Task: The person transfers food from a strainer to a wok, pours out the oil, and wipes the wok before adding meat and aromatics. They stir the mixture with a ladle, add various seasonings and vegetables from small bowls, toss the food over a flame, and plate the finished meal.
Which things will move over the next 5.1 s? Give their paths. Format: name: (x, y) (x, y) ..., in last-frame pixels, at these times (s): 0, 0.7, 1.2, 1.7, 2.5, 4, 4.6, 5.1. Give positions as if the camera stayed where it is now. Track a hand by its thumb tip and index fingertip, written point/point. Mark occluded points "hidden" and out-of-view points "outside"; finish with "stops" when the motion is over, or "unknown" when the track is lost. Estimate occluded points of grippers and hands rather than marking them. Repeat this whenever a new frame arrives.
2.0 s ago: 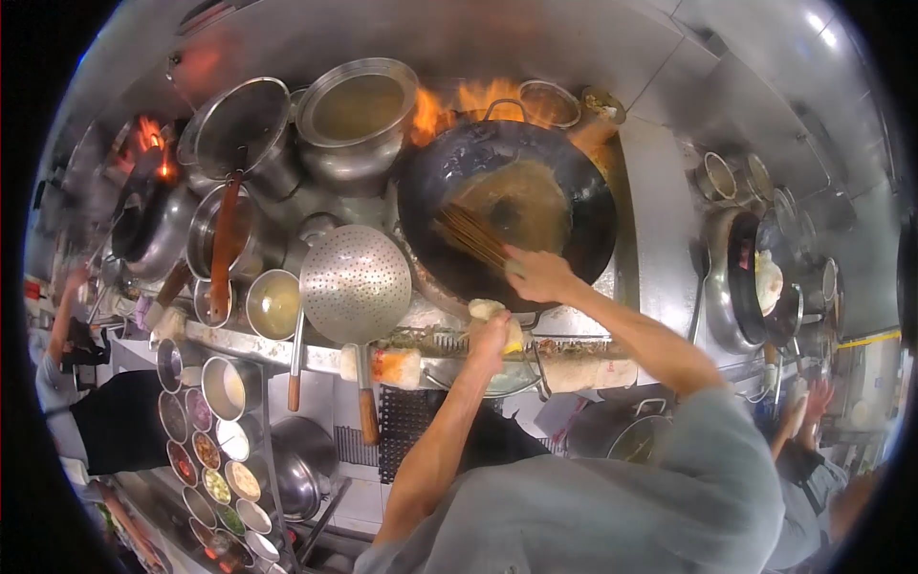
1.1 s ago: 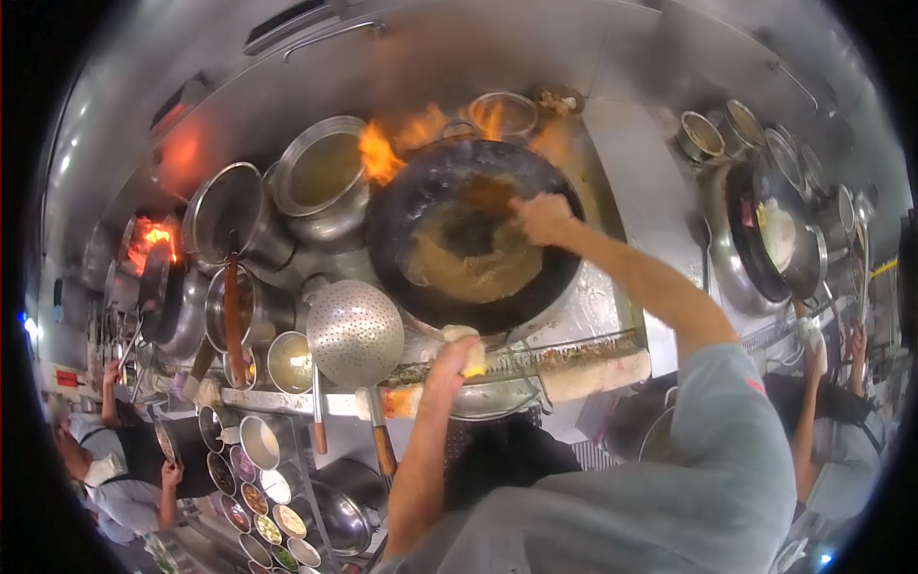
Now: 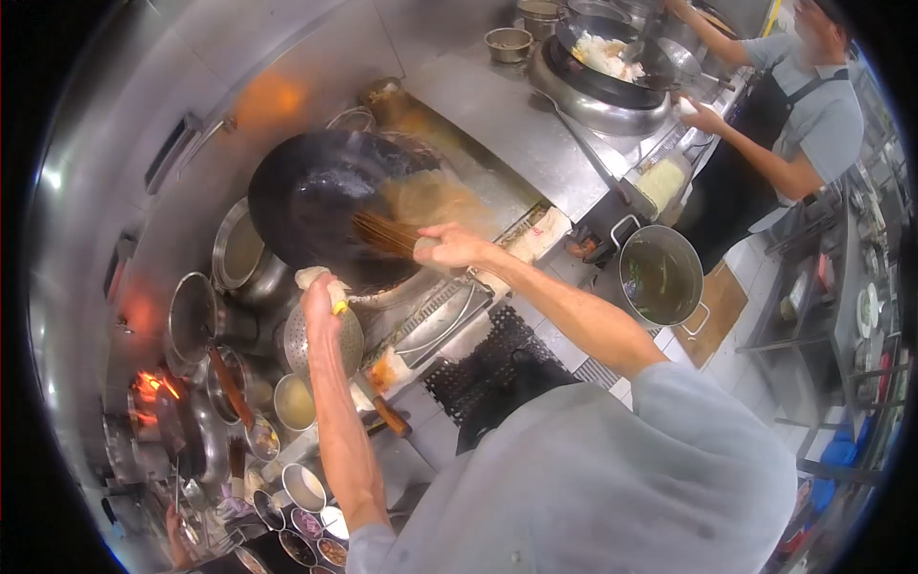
large black wok: (349, 212) (352, 182) (364, 217) stops
bamboo wok brush: (397, 238) (400, 246) (502, 195) (511, 204) stops
white and yellow cloth: (323, 287) (339, 266) (384, 276) (332, 367) (320, 421) (366, 452) (419, 492) (392, 349)
long steel ladle with wooden grip: (313, 394) (313, 394) (313, 394) (313, 394) (294, 265) (263, 223) (301, 192) (465, 158)
left hand: (333, 256)/(331, 253) (354, 249)/(343, 241) (377, 243)/(376, 247) (311, 335)/(322, 348) (303, 406)/(307, 393) (344, 446)/(347, 441) (399, 481)/(403, 472) (362, 329)/(386, 319)
right hand: (415, 252)/(418, 225) (442, 247)/(441, 221) (510, 199)/(514, 175) (501, 221)/(506, 201) (290, 348)/(294, 340) (257, 236)/(262, 234) (293, 213)/(301, 213) (489, 202)/(480, 172)

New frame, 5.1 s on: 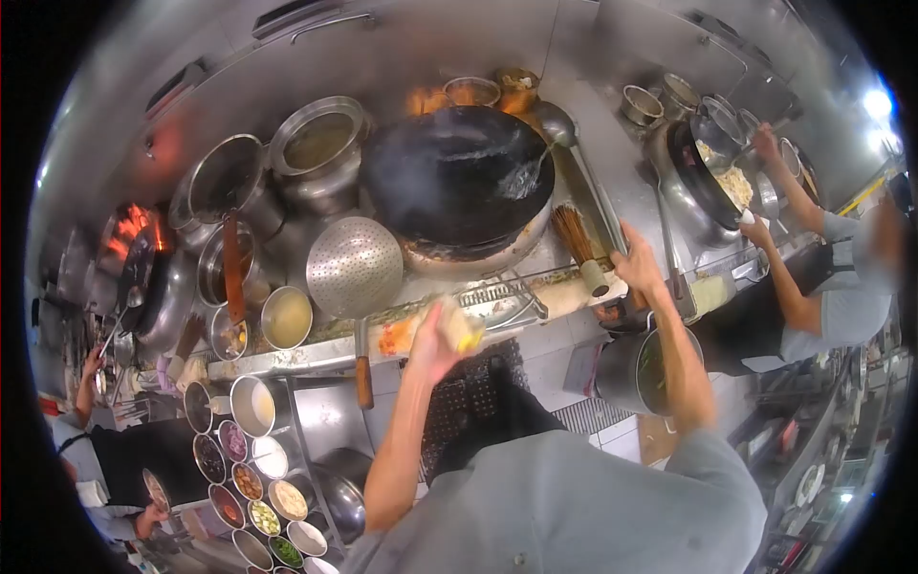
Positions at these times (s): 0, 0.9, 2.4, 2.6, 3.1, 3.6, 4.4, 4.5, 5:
large black wok: (458, 178) (457, 178) (447, 175) (451, 172) (464, 181) (493, 139) (480, 157) (470, 155) (450, 157)
bamboo wok brush: (579, 250) (592, 198) (527, 188) (480, 198) (543, 206) (489, 222) (557, 118) (528, 95) (480, 214)
white and yellow cloth: (455, 324) (467, 246) (465, 252) (464, 250) (434, 262) (433, 197) (481, 247) stops
long steel ladle with wooden grip: (591, 189) (597, 236) stops
left hand: (436, 290)/(462, 292) (470, 215)/(472, 220) (468, 231)/(469, 233) (469, 222)/(469, 226) (452, 238)/(447, 234) (451, 192)/(441, 184) (485, 223)/(481, 224) (487, 220)/(483, 219) (481, 224)/(478, 224)
right hand: (608, 242)/(612, 213) (604, 231)/(601, 206) (528, 188)/(514, 175) (503, 207)/(493, 189) (577, 227)/(575, 201) (521, 256)/(524, 228) (581, 157)/(587, 133) (531, 129)/(540, 109) (528, 201)/(516, 188)

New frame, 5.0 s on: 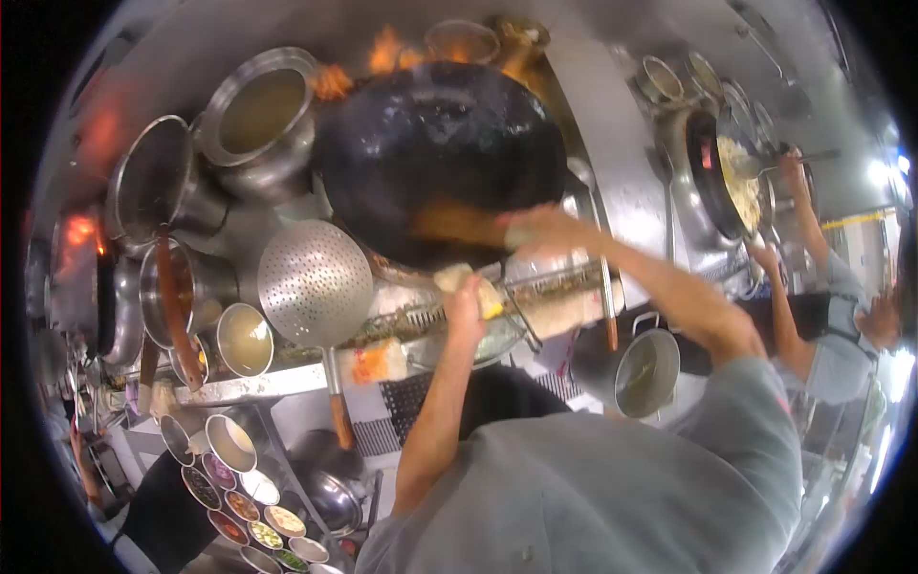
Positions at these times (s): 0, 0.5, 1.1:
large black wok: (439, 165) (472, 194) (472, 194)
bamboo wok brush: (470, 225) (573, 268) (580, 274)
white and yellow cloth: (470, 288) (380, 378) (399, 383)
long steel ladle with wooden grip: (602, 241) (602, 241) (615, 210)
left hand: (476, 257)/(471, 253) (388, 339)/(370, 335) (415, 355)/(363, 338)
right hand: (537, 221)/(521, 197) (578, 287)/(589, 263) (621, 263)/(625, 240)

